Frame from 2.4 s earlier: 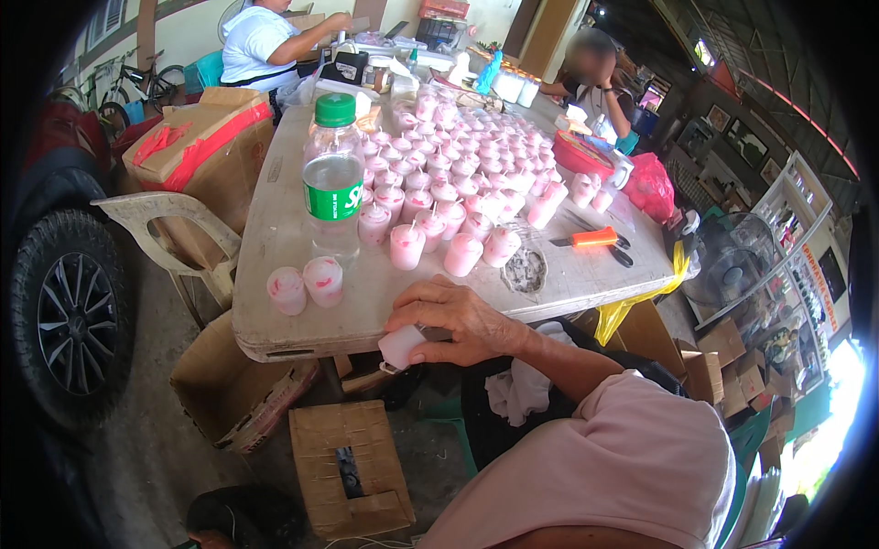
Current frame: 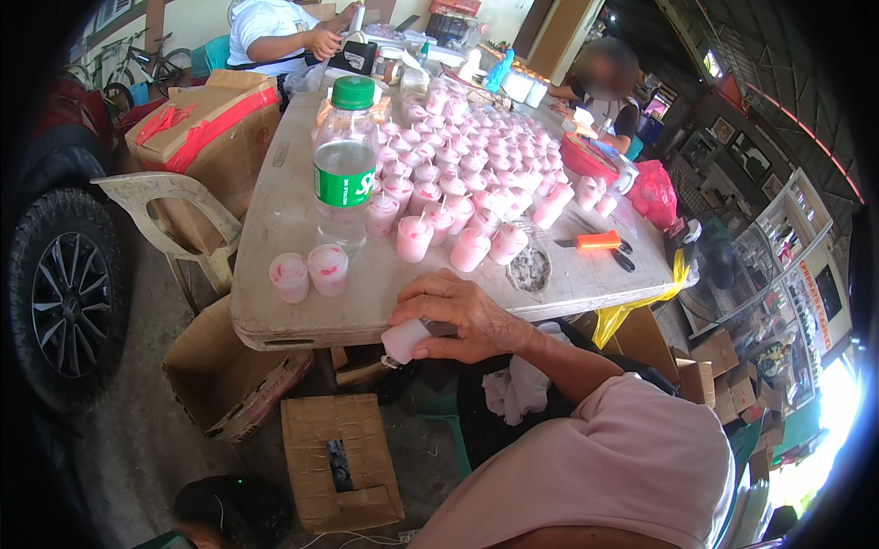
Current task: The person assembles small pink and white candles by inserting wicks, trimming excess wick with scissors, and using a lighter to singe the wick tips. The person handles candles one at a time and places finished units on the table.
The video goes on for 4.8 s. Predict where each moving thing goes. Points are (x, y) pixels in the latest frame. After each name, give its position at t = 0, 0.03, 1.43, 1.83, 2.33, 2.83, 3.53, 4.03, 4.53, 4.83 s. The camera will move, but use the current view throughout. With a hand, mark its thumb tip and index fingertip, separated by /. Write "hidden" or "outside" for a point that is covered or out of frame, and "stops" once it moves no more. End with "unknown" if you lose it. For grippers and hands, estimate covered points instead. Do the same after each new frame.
small pink candle with white wick: (405, 340) (405, 340) (405, 336) (406, 337) (405, 337) (405, 337) (402, 338) (392, 339) (385, 342) (381, 346)
left hand: (183, 519)/(175, 516) (183, 519)/(175, 516) (184, 520)/(176, 516) (184, 520)/(177, 517) (184, 517)/(177, 517) (183, 518)/(176, 516) (176, 511)/(172, 521) (186, 491)/(170, 497) (221, 459)/(216, 452) (229, 450)/(211, 430)
right hand: (416, 353)/(398, 319) (416, 354)/(398, 321) (417, 353)/(399, 318) (416, 353)/(398, 318) (416, 353)/(398, 318) (415, 353)/(399, 318) (413, 354)/(397, 321) (400, 358)/(389, 325) (385, 360)/(378, 326) (378, 353)/(379, 328)

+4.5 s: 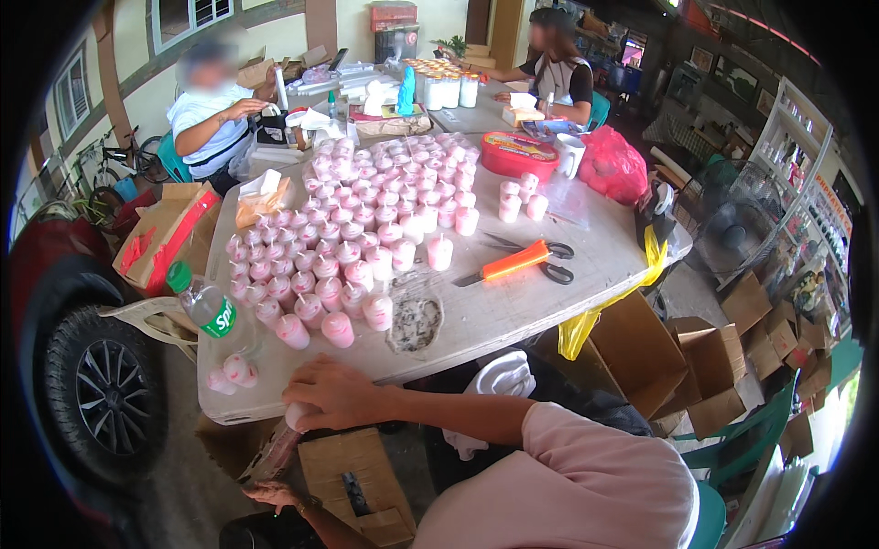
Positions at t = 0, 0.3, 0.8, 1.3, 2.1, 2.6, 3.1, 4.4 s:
small pink candle with white wick: (301, 414) (296, 419) (362, 416) (412, 404) (431, 390) (435, 350) (462, 352) (394, 337)
left hand: (252, 502)/(244, 496) (247, 494)/(234, 481) (279, 469)/(249, 463) (432, 419)/(369, 407) (461, 379)/(413, 366) (467, 353)/(422, 334) (485, 354)/(444, 328) (279, 478)/(270, 477)
right hand: (303, 428)/(294, 403) (292, 425)/(293, 405) (353, 392)/(352, 406) (407, 366)/(390, 387) (442, 362)/(423, 371) (461, 356)/(448, 343) (491, 332)/(482, 323) (393, 326)/(376, 314)

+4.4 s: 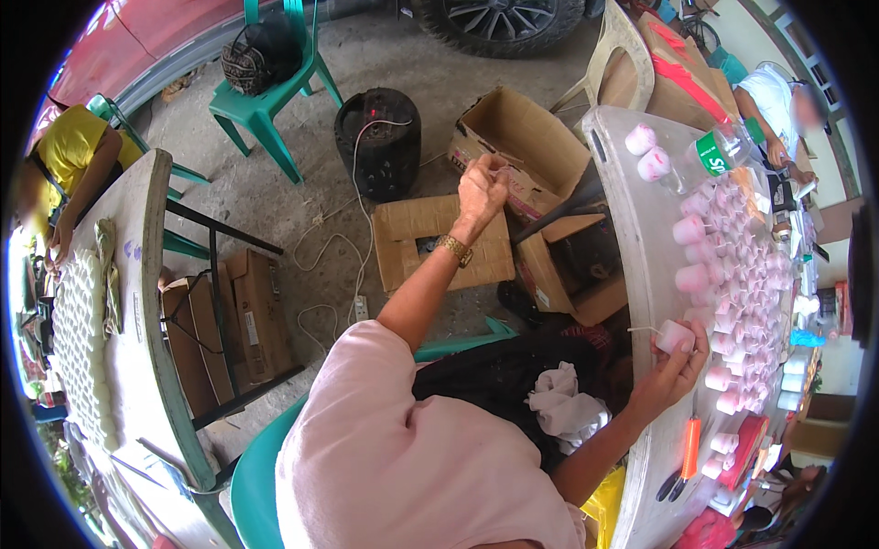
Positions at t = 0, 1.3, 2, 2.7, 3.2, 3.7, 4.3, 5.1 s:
small pink candle with white wick: (674, 338) (657, 349) stops
left hand: (500, 173)/(499, 163) (364, 111)/(358, 108) (368, 109)/(356, 104) (366, 97)/(363, 99) stops
right hand: (690, 340)/(694, 321) (663, 343)/(665, 329) (669, 341)/(668, 333) (673, 345)/(669, 338) stops

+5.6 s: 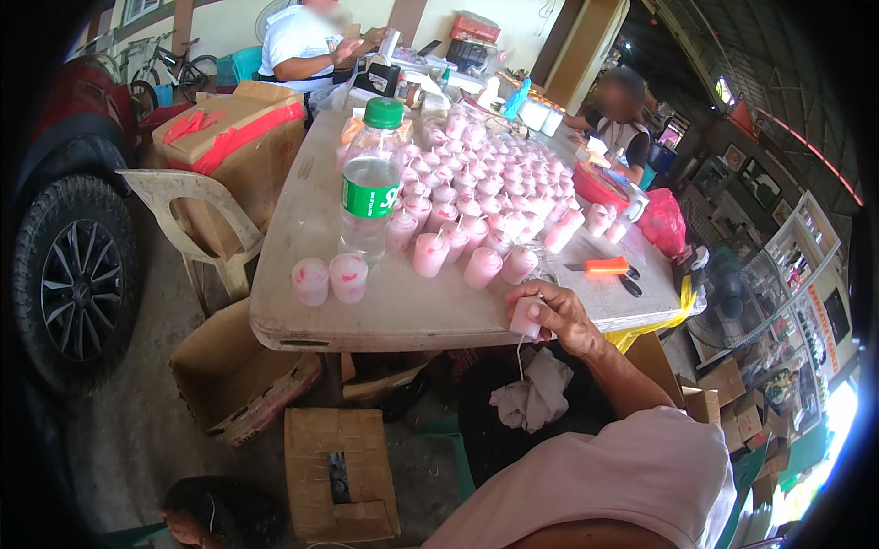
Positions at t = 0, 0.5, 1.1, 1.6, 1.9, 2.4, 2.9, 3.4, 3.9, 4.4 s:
left hand: (168, 512)/(165, 511) (170, 513)/(166, 513) (171, 514)/(167, 513) (170, 513)/(162, 512) (172, 513)/(166, 512) (171, 514)/(166, 513) (171, 513)/(161, 512) (171, 513)/(161, 512) (169, 495)/(153, 500) (278, 425)/(245, 417)
right hand: (525, 306)/(511, 300) (526, 306)/(510, 299) (525, 305)/(510, 300) (525, 305)/(510, 300) (525, 307)/(510, 300) (523, 308)/(509, 301) (524, 307)/(509, 300) (524, 306)/(510, 301) (509, 327)/(497, 316) (532, 332)/(520, 300)

